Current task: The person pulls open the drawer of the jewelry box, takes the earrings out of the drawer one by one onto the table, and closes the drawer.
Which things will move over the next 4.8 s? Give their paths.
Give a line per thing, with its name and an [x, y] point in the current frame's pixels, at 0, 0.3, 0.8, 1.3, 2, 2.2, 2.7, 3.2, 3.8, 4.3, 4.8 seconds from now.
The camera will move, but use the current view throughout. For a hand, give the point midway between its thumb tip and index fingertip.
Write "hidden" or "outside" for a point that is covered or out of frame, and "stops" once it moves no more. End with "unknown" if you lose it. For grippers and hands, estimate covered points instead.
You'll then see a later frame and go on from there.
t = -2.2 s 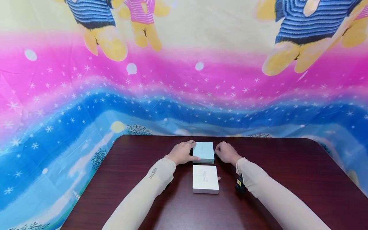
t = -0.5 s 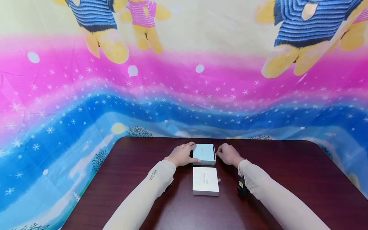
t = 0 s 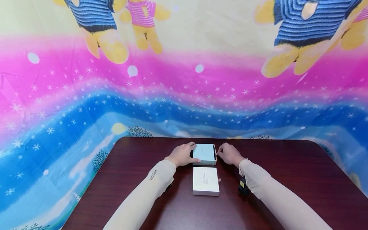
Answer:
right hand: [221, 156] [222, 156] [223, 156] [224, 155] [225, 156] [224, 156] [225, 155] [226, 156] [228, 156] [230, 156] [231, 155]

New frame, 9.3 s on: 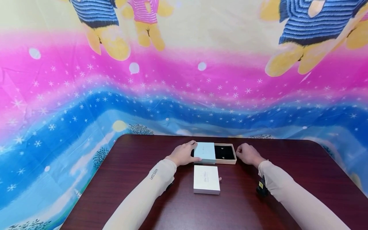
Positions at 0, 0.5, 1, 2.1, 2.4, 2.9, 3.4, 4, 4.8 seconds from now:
right hand: [241, 155] [240, 154] [240, 148] [230, 147] [229, 148] [229, 148] [227, 148] stops

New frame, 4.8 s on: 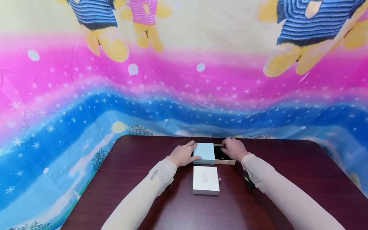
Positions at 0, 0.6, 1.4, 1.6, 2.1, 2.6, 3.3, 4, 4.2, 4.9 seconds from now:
small stud earring: [221, 149] [221, 150] hidden hidden hidden hidden hidden [222, 147] [222, 146] [224, 142]
right hand: [224, 150] [224, 150] [225, 150] [225, 150] [226, 151] [226, 150] [228, 149] [225, 148] [224, 147] [227, 142]

